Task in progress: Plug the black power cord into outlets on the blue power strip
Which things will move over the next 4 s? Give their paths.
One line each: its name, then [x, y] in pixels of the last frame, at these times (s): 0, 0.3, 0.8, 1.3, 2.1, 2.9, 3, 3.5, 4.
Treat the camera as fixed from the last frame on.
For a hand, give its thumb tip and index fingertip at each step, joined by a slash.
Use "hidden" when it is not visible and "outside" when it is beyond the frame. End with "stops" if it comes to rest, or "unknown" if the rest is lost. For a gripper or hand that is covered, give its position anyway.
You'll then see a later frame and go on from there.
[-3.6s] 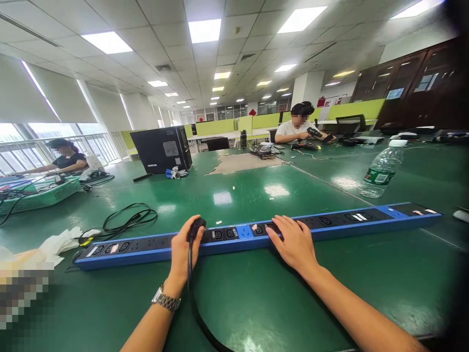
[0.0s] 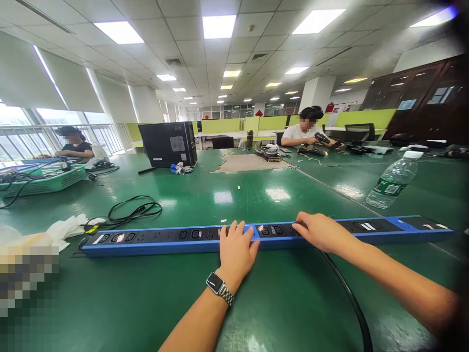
black power cord with plug: [343, 282] [339, 275] [345, 274] [354, 273] [346, 281] [211, 287] [197, 288] [210, 290] [239, 284]
left hand: [256, 240]/[254, 229] [255, 241]/[253, 229] [255, 240]/[253, 229] [255, 240]/[253, 229] [255, 242]/[253, 229] [197, 223]/[195, 218] [198, 226]/[196, 222] [212, 235]/[216, 226] [240, 228]/[240, 219]
right hand: [294, 222]/[297, 225] [293, 221]/[297, 226] [294, 222]/[299, 229] [299, 220]/[306, 230] [296, 222]/[305, 225] [272, 221]/[269, 220] [285, 220]/[283, 221] [287, 224]/[284, 223] [288, 223]/[284, 223]

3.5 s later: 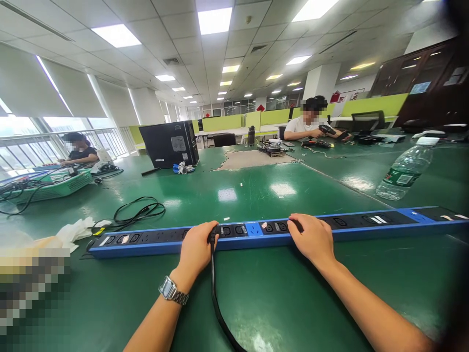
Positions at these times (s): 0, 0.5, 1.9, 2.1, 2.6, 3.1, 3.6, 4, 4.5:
black power cord with plug: [213, 289] [242, 283] [251, 284] [246, 284] [255, 285] [250, 285] [254, 284] [247, 285] [242, 287]
left hand: [214, 235]/[218, 225] [242, 227]/[242, 218] [247, 228]/[247, 220] [247, 228]/[246, 219] [251, 228]/[250, 217] [249, 228]/[248, 220] [248, 225]/[245, 217] [251, 229]/[249, 220] [253, 233]/[252, 224]

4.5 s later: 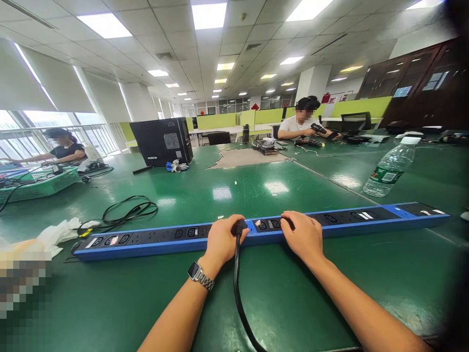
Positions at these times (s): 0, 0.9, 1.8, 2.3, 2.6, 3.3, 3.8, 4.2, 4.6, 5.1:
black power cord with plug: [236, 286] [256, 284] [258, 285] [263, 288] [268, 287] [317, 274] [334, 272] [334, 273] [334, 277] [335, 272]
left hand: [247, 231]/[246, 221] [246, 226]/[247, 215] [254, 227]/[252, 217] [254, 227]/[252, 217] [253, 229]/[252, 218] [257, 233]/[251, 223] [256, 235]/[259, 232] [256, 235]/[257, 233] [254, 239]/[254, 234] [253, 244]/[254, 231]
right hand: [284, 219]/[280, 217] [285, 219]/[281, 217] [285, 219]/[280, 217] [285, 219]/[280, 218] [283, 215]/[279, 216] [277, 211]/[280, 219] [293, 216]/[298, 221] [289, 218]/[290, 220] [288, 219]/[291, 223] [286, 217]/[290, 224]

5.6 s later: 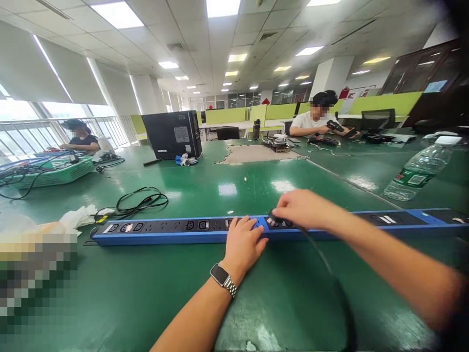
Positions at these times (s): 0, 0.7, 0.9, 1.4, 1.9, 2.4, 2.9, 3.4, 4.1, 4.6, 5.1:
black power cord with plug: [327, 266] [299, 276] [305, 272] [300, 266] [285, 262] [281, 264] [249, 265] [214, 274] [212, 277] [208, 279] [200, 276]
left hand: [266, 238]/[265, 233] [266, 235]/[261, 215] [267, 235]/[261, 215] [265, 234]/[261, 212] [259, 224]/[262, 210] [262, 225]/[266, 216] [243, 210]/[239, 202] [219, 222]/[218, 214] [216, 224]/[213, 217] [211, 224]/[208, 219] [213, 227]/[208, 219]
right hand: [278, 209]/[285, 216] [266, 213]/[268, 216] [267, 214]/[270, 219] [267, 212]/[271, 216] [260, 214]/[263, 216] [292, 214]/[290, 213] [296, 213]/[294, 213] [297, 216]/[294, 216] stops

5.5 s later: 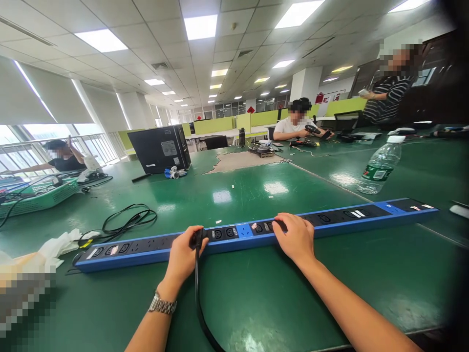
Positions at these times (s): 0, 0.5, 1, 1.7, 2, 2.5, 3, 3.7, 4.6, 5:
black power cord with plug: [197, 289] [202, 291] [200, 292] [211, 292] [211, 289] [264, 283] [264, 282] [291, 268] [329, 276] [324, 266]
left hand: [205, 238]/[203, 230] [209, 239]/[207, 229] [198, 235]/[195, 226] [212, 234]/[209, 226] [215, 236]/[212, 227] [253, 232]/[251, 223] [247, 232]/[250, 222] [251, 235]/[248, 226] [252, 246]/[254, 236] [252, 253]/[253, 233]
right hand: [276, 221]/[274, 220] [276, 221]/[274, 221] [276, 221]/[274, 221] [276, 222]/[274, 221] [276, 221]/[274, 221] [276, 221]/[274, 221] [271, 214]/[271, 219] [258, 210]/[259, 214] [283, 221]/[284, 221] [279, 202]/[280, 205]

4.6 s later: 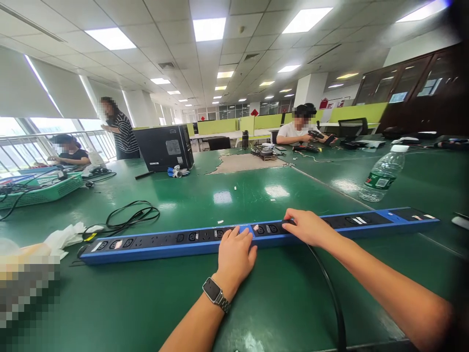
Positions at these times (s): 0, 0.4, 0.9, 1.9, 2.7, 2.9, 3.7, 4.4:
black power cord with plug: [328, 279] [325, 269] [277, 280] [240, 278] [204, 288] [204, 287] [255, 278] [287, 282]
left hand: [254, 246]/[256, 237] [253, 253]/[255, 234] [248, 243]/[245, 223] [237, 223]/[234, 215] [209, 237]/[209, 228] [208, 236]/[207, 227] [253, 226]/[251, 218] [250, 230]/[255, 219]
right hand: [285, 224]/[286, 224] [282, 205]/[283, 207] [250, 223]/[249, 226] [250, 225]/[251, 222] [256, 223]/[251, 224] [255, 222]/[253, 224] [260, 220]/[255, 220] [252, 222]/[253, 227]

